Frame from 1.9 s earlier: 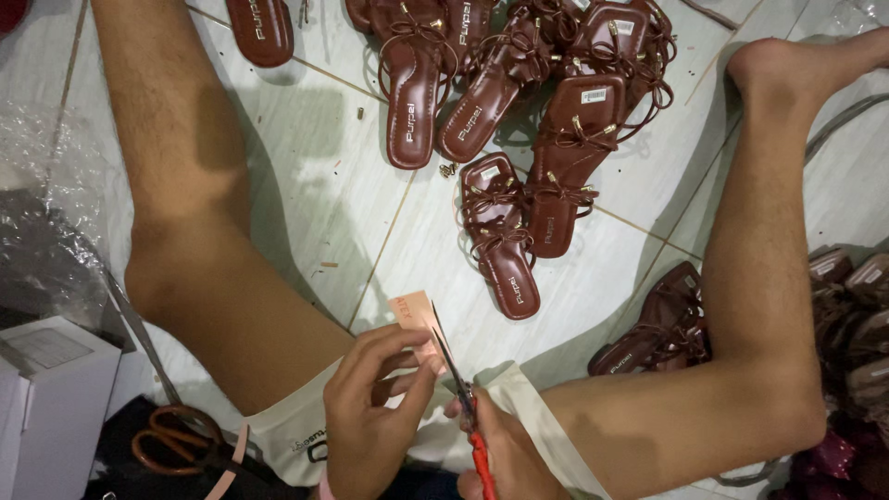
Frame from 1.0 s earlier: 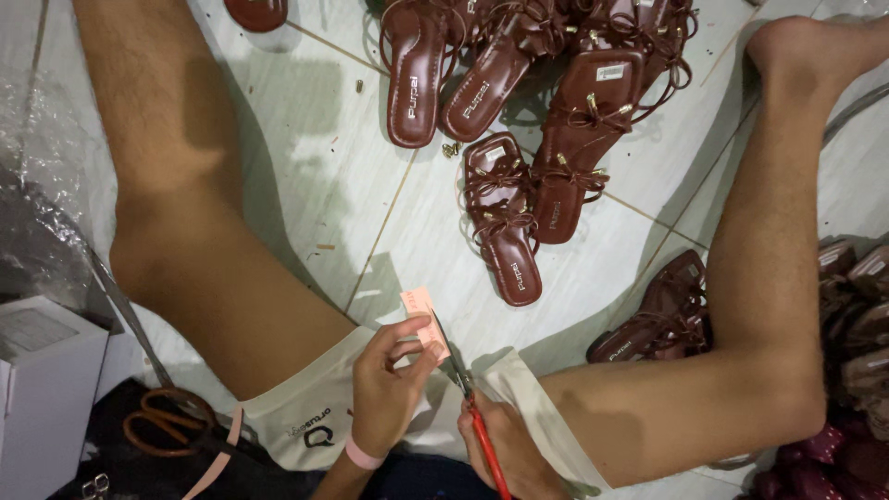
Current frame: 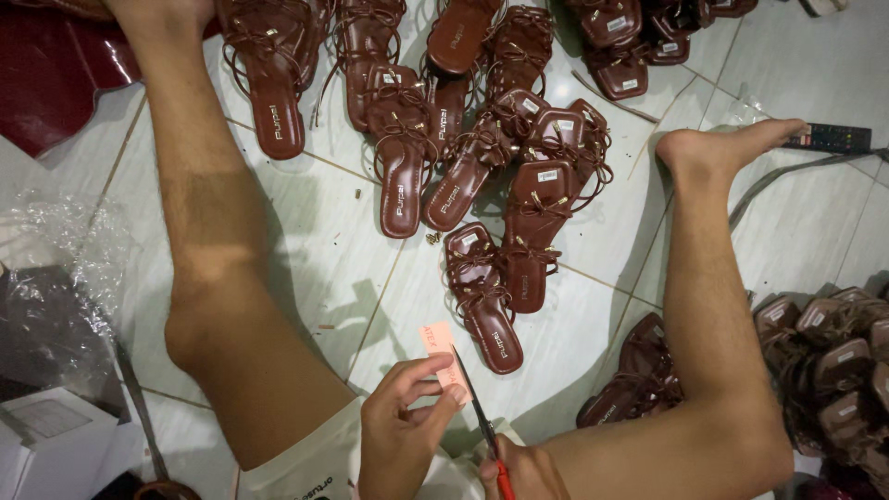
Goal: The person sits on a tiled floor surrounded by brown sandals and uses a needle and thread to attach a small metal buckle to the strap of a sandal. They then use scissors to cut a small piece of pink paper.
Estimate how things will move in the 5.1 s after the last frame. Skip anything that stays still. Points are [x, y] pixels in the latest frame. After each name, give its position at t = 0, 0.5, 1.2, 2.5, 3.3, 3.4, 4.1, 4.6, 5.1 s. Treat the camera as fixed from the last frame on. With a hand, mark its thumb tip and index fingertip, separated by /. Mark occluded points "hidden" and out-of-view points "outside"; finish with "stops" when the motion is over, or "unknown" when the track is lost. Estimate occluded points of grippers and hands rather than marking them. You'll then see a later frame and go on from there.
red-handled scissors: [488, 433] [485, 436] [486, 445] [464, 405] [552, 388] [536, 382] [542, 348] [521, 340] [464, 384]
pink paper label: [446, 362] [451, 378] [457, 391] [411, 354] [390, 287] stops
thin sliver of pink paper: hidden hidden hidden hidden hidden [440, 362] [462, 402] [449, 379] [399, 342]
left hand: [459, 390]/[449, 359] [455, 394]/[447, 365] [462, 407]/[455, 375] [415, 357]/[410, 339] [433, 361]/[435, 354] [443, 367]/[443, 357] [456, 434]/[459, 402] [426, 419]/[429, 396] [396, 353]/[402, 342]
right hand: [487, 456]/[494, 460] [493, 467]/[492, 465] [490, 469]/[488, 466] [461, 407]/[472, 449] [519, 414]/[529, 432] [509, 402]/[521, 420] [487, 362]/[515, 378] [484, 365]/[486, 377] [473, 387]/[457, 413]

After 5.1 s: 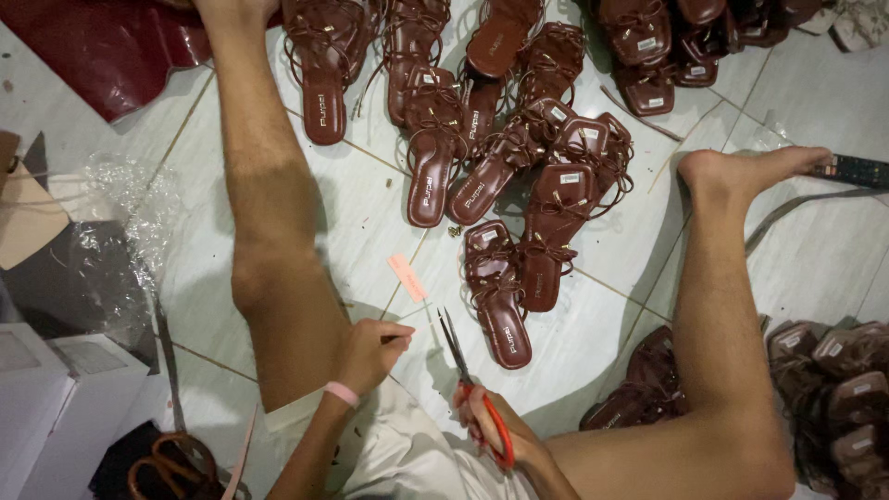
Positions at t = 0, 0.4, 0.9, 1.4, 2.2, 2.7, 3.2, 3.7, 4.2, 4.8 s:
red-handled scissors: [467, 381] [464, 380] [466, 385] [469, 387] [462, 388] [464, 392] [464, 396] [474, 397] [471, 401] [472, 404]
thin sliver of pink paper: [411, 331] [417, 326] [420, 332] [427, 334] [423, 336] [429, 340] [429, 343] [435, 349] stops
left hand: [407, 339]/[414, 331] [407, 336]/[414, 333] [409, 341]/[414, 338] [406, 341]/[416, 338] [407, 343]/[412, 338] [409, 346]/[415, 340] [408, 349]/[414, 345] [436, 345]/[436, 340] [432, 354]/[435, 348] [430, 359]/[436, 353]
right hand: [475, 382]/[456, 409] [463, 387]/[462, 408] [464, 389]/[470, 417] [467, 389]/[473, 422] [463, 389]/[467, 425] [464, 400]/[463, 420] [460, 398]/[470, 434] [472, 398]/[473, 438] [470, 406]/[475, 430] [468, 413]/[476, 432]

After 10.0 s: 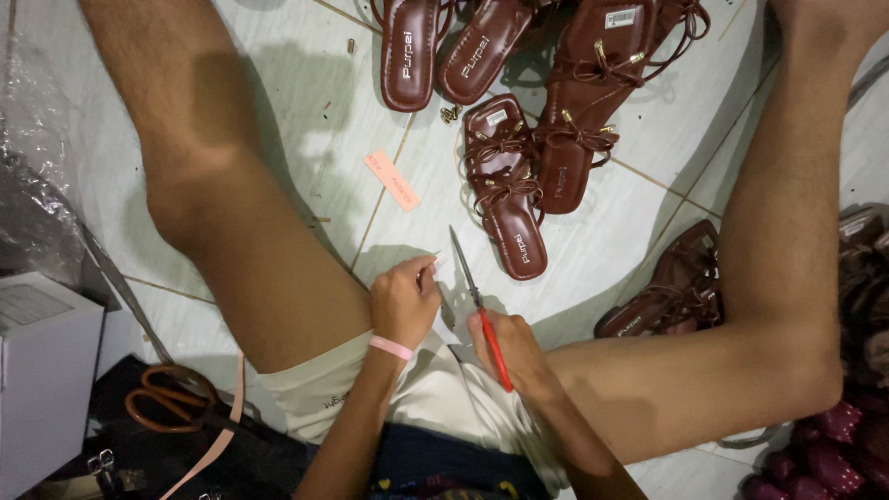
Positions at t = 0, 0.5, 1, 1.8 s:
red-handled scissors: [478, 301] [463, 272] [457, 256] [456, 250]
thin sliver of pink paper: [438, 258] [423, 234] [416, 215] [419, 209]
left hand: [429, 267]/[432, 259] [415, 242]/[419, 235] [411, 224]/[415, 214] [411, 211]/[416, 203]
right hand: [473, 317]/[483, 333] [466, 287]/[472, 295] [458, 273]/[467, 276] [451, 254]/[462, 280]

